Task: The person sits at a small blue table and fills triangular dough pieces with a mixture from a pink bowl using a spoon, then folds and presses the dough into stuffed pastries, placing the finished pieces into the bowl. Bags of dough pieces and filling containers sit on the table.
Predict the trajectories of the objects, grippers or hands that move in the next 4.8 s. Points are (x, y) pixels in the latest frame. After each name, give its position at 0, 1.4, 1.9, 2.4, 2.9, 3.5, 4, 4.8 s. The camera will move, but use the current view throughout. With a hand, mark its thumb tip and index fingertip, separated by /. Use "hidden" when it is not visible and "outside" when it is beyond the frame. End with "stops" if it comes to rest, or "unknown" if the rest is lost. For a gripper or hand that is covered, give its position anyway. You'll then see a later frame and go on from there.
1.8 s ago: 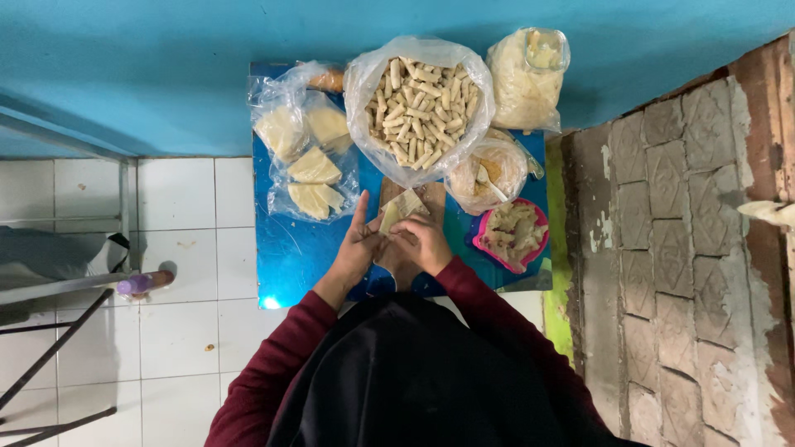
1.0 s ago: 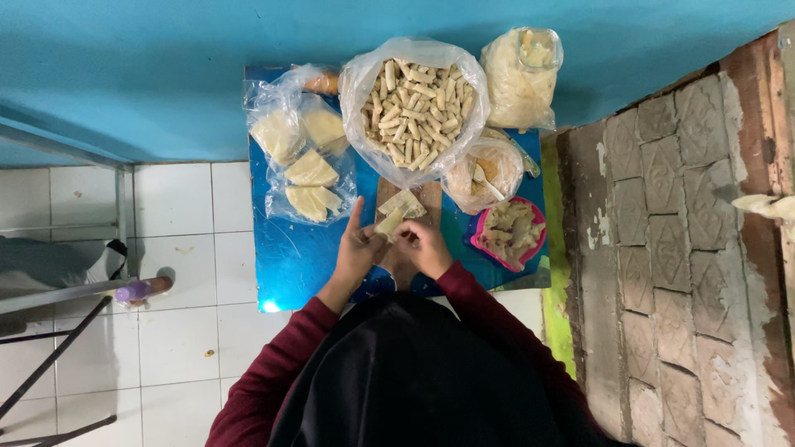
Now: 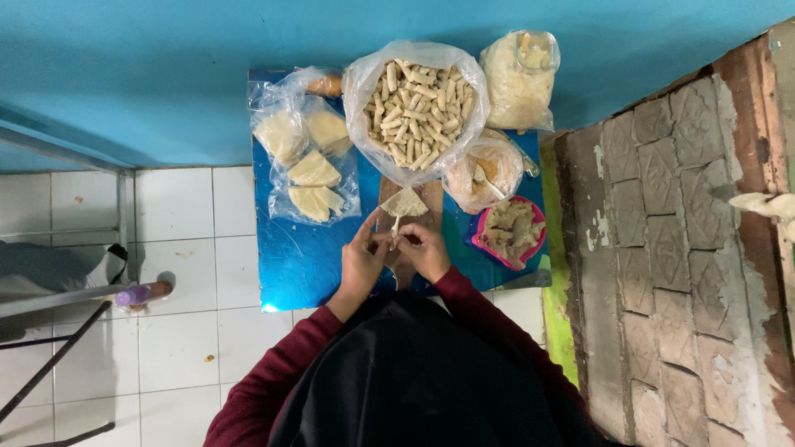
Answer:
thin stack of triangular dough wrappers: (394, 231) (390, 229) (379, 231) (373, 233) (374, 232) (378, 230) (381, 230) (368, 228)
triangular dough wrapper: hidden hidden (410, 227) (399, 200) stops
left hand: (386, 243)/(375, 212) (389, 236)/(382, 218) (363, 231)/(369, 221) (358, 232)/(363, 224) (360, 230)/(364, 224) (362, 227)/(370, 222) (373, 231)/(377, 231) (353, 223)/(357, 222)
right hand: (396, 239)/(395, 237) (395, 234)/(390, 230) (431, 216)/(419, 211) (399, 213)/(398, 204) (396, 221)/(391, 204) (400, 228)/(393, 208) (391, 234)/(392, 227) (404, 224)/(403, 219)

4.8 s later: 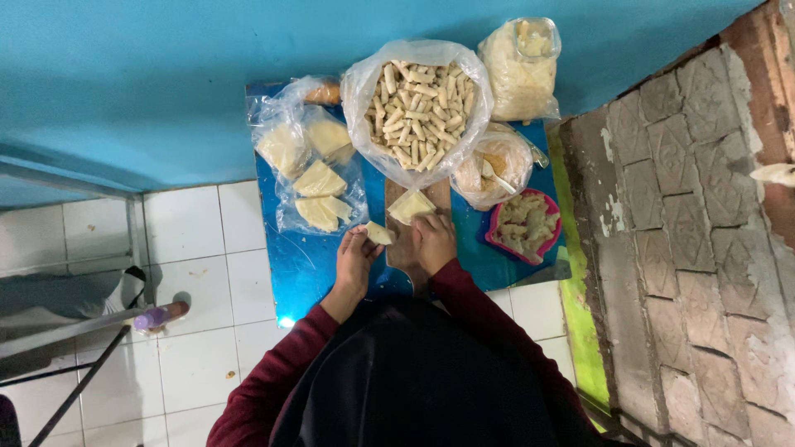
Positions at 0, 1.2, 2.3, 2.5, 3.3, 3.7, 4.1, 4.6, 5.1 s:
thin stack of triangular dough wrappers: (378, 233) (391, 252) (387, 239) (395, 238) (408, 237) (408, 237) hidden hidden hidden
triangular dough wrapper: hidden hidden hidden hidden (334, 210) (362, 224) (397, 240) (411, 243) (416, 241)
left hand: (362, 229)/(366, 228) (377, 240)/(386, 239) (377, 236)/(370, 223) (386, 238)/(381, 221) (331, 213)/(330, 197) (350, 227)/(351, 223) (376, 239)/(384, 237) (395, 247)/(391, 233) (406, 244)/(402, 239)
right hand: (414, 226)/(412, 221) (437, 220)/(430, 218) (410, 246)/(411, 228) (415, 245)/(419, 228) (429, 235)/(432, 219) (408, 230)/(409, 214) (402, 243)/(403, 216) (417, 246)/(420, 227) (422, 248)/(428, 227)

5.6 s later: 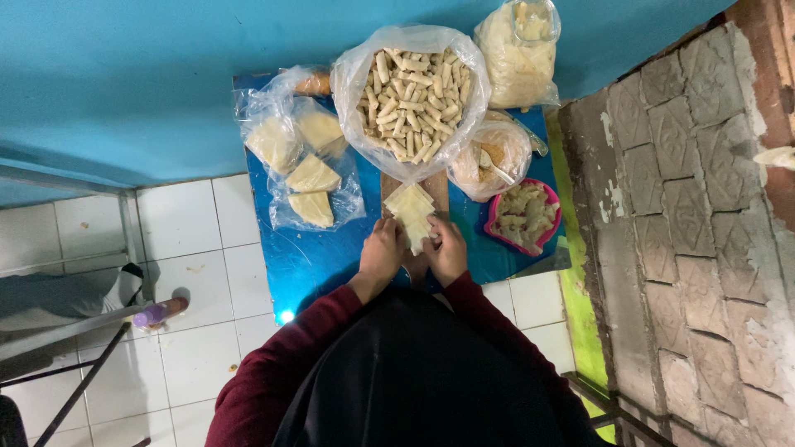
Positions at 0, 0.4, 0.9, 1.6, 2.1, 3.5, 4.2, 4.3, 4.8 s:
triangular dough wrapper: hidden hidden (322, 210) (328, 211) (328, 211) (410, 231) (417, 240) stops
left hand: (401, 233)/(396, 230) (398, 233)/(390, 229) (312, 212)/(311, 201) (321, 211)/(311, 203) (305, 205)/(318, 197) (399, 231)/(402, 228) (411, 245)/(409, 241) (408, 243)/(405, 239) (412, 233)/(394, 229)
right hand: (425, 240)/(429, 218) (421, 239)/(426, 216) (425, 235)/(430, 216) (413, 239)/(418, 223) (419, 232)/(424, 233) (419, 230)/(424, 229) (428, 237)/(424, 237) (420, 240)/(423, 237) (424, 238)/(429, 235)

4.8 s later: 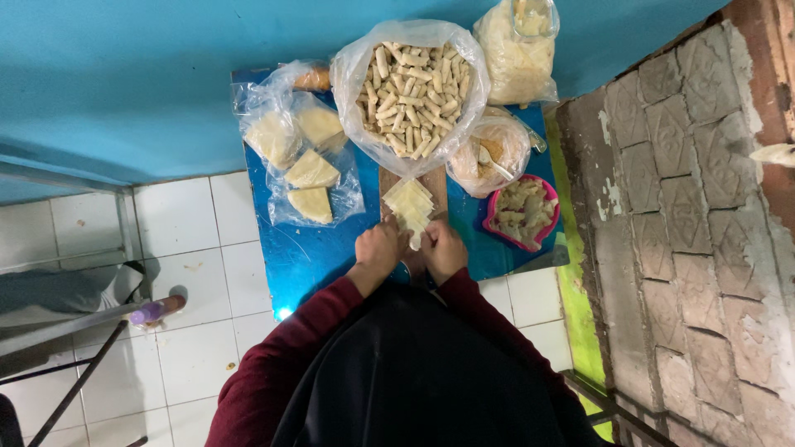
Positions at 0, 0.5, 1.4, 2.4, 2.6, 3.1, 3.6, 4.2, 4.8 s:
left hand: (410, 231)/(393, 226) (398, 228)/(402, 228) (352, 240)/(347, 210) (402, 235)/(397, 233) (394, 231)/(393, 231) (370, 238)/(370, 233) (371, 232)/(367, 233) (387, 222)/(384, 217) (406, 230)/(393, 199)
right hand: (423, 235)/(428, 232) (403, 241)/(401, 233) (418, 255)/(419, 252) (425, 232)/(434, 227) (471, 225)/(484, 223) (493, 240)/(498, 234) (496, 237)/(501, 233) (476, 249)/(481, 232) (450, 219)/(423, 205)

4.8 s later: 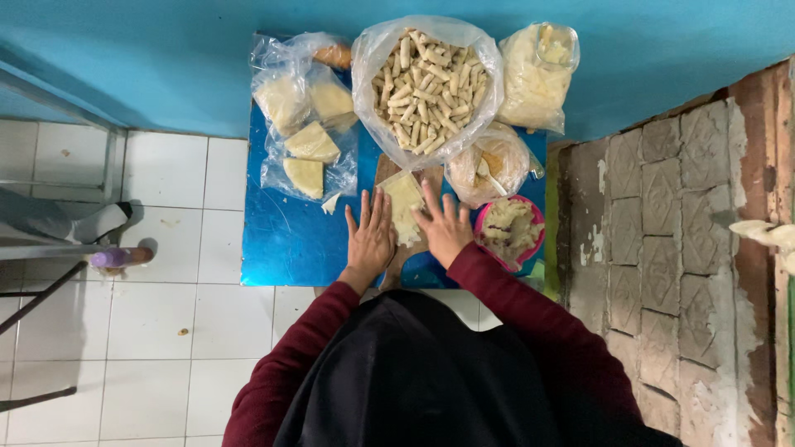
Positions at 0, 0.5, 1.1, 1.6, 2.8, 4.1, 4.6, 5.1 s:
right hand: (436, 228)/(412, 209) (430, 216)/(400, 198) (412, 215)/(396, 194) (423, 214)/(397, 194) (429, 195)/(401, 174) (419, 241)/(402, 230) (425, 260)/(418, 248) (428, 253)/(412, 252)

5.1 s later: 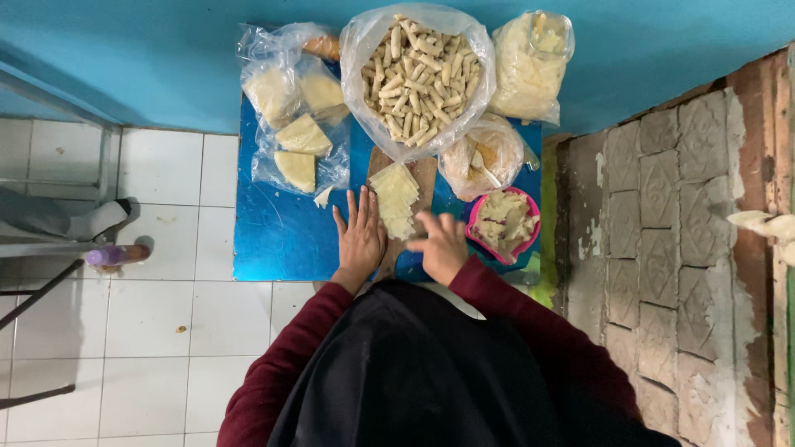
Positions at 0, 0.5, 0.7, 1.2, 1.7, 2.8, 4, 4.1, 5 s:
small white spoon: (483, 169) (483, 169) (483, 169) (483, 169) (489, 157) (415, 212) (503, 161) (493, 158) (482, 172)
left hand: (380, 224)/(370, 193) (382, 223)/(371, 193) (382, 223)/(372, 193) (389, 216)/(375, 185) (379, 224)/(373, 204) (381, 217)/(374, 214) (389, 218)/(386, 202) (392, 217)/(389, 198) (392, 224)/(393, 211)
right hand: (425, 247)/(408, 247) (430, 241)/(402, 224) (433, 246)/(415, 235) (490, 182)/(495, 181) (495, 157)/(498, 154) (438, 217)/(435, 212) (523, 171)/(521, 165) (510, 168)/(515, 151) (408, 224)/(412, 214)

